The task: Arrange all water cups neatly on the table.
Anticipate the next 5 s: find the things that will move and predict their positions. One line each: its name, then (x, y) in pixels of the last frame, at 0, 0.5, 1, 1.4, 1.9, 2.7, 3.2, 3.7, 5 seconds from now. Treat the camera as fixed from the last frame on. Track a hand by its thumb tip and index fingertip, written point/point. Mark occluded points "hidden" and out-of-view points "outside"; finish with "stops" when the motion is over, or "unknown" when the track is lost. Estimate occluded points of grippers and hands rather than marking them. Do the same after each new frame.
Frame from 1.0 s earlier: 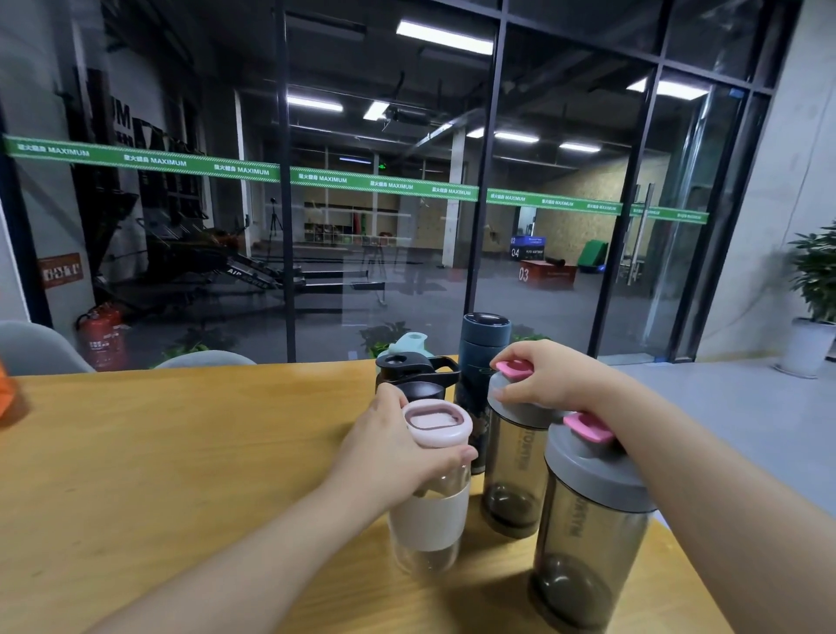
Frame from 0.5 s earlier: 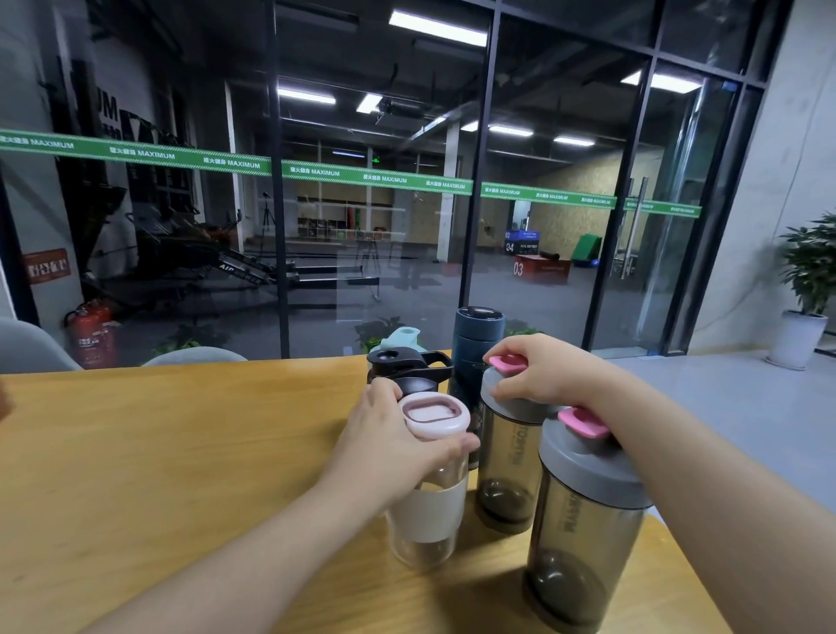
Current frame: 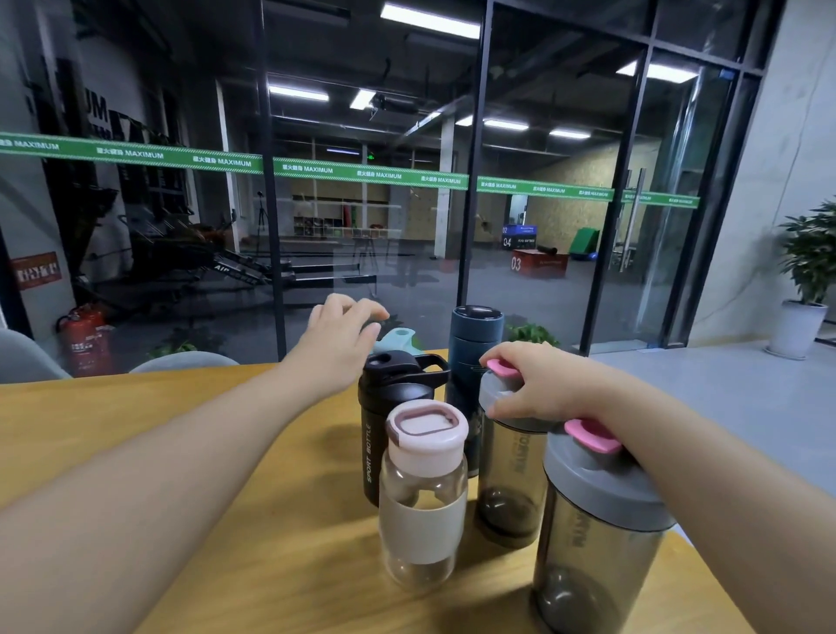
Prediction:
translucent shaker bottle with teal lid: (396, 345) (393, 349) (404, 353) (353, 381) (295, 432) (322, 547) (437, 624) (481, 629) outside
smoky shaker bottle with gray lid and pink cap: (596, 536) (596, 536) (596, 536) (596, 536) (596, 536) (596, 536) (596, 536) (591, 537) (575, 529)
left hand: (372, 320)/(385, 313) (369, 335)/(415, 326) (373, 337)/(404, 339) (330, 359)/(353, 333) (265, 397)/(290, 358) (373, 441)/(342, 415) (489, 485)/(445, 470) (539, 497)/(476, 454) (526, 538)/(460, 460)
right hand: (482, 405)/(474, 355) (475, 407)/(471, 355) (474, 406)/(471, 353) (469, 399)/(473, 358) (502, 362)/(493, 369) (488, 371)/(482, 365) (517, 456)/(527, 372) (539, 464)/(581, 435) (556, 497)/(605, 403)

